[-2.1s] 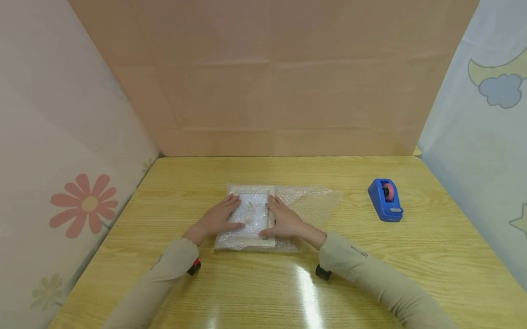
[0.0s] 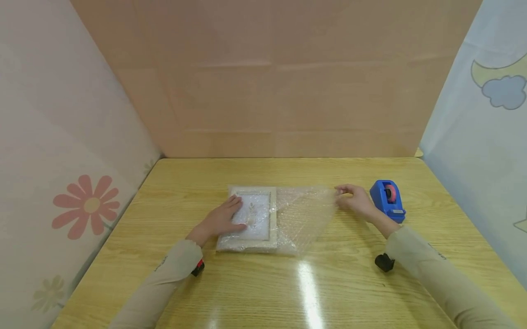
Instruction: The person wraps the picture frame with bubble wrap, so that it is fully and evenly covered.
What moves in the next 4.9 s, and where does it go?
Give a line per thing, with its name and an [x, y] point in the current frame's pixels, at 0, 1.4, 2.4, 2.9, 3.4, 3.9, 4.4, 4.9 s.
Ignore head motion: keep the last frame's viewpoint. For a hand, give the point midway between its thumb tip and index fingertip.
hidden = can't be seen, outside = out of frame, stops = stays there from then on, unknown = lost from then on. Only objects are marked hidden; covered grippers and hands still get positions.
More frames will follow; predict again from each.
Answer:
clear bubble wrap sheet: [275, 218] [259, 220] [257, 219] [257, 220] [258, 219] [254, 217] stops
right hand: [341, 195] [261, 189] [251, 210] [253, 211] [296, 205] [280, 205] [271, 209] [281, 195]

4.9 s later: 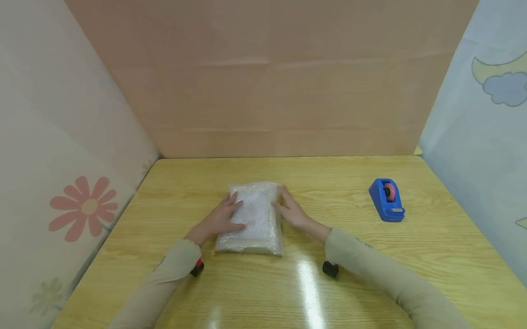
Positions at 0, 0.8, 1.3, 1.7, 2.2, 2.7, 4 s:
right hand: [280, 194] [266, 196] [263, 211] [262, 221] [262, 221] [261, 218] [292, 199]

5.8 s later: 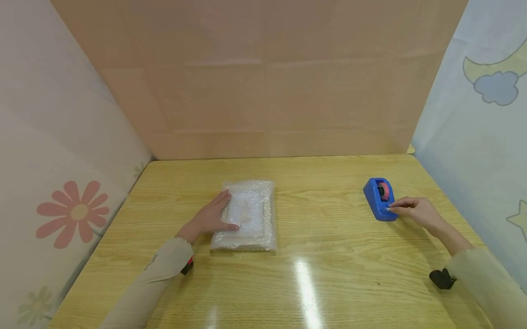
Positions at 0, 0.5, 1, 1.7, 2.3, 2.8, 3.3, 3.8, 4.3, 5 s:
strip of clear tape: hidden hidden [390, 202] [395, 210] [398, 223] [394, 228] [402, 223] [391, 217] stops
right hand: [399, 209] [399, 210] [401, 206] [408, 214] [409, 231] [402, 240] [411, 232] [401, 215] [398, 216] [393, 217]

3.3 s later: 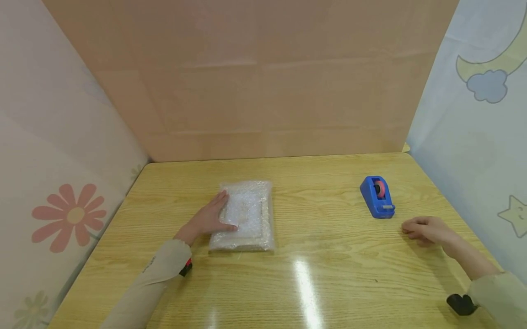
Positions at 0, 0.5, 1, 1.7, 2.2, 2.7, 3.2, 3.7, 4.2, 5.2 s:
strip of clear tape: [399, 221] [388, 215] [388, 214] [386, 215] [365, 198] [319, 190] [258, 196] [232, 203] [231, 210] [232, 217]
right hand: [408, 229] [398, 213] [395, 214] [390, 215] [373, 200] [324, 188] [262, 194] [234, 200] [234, 206] [235, 216]

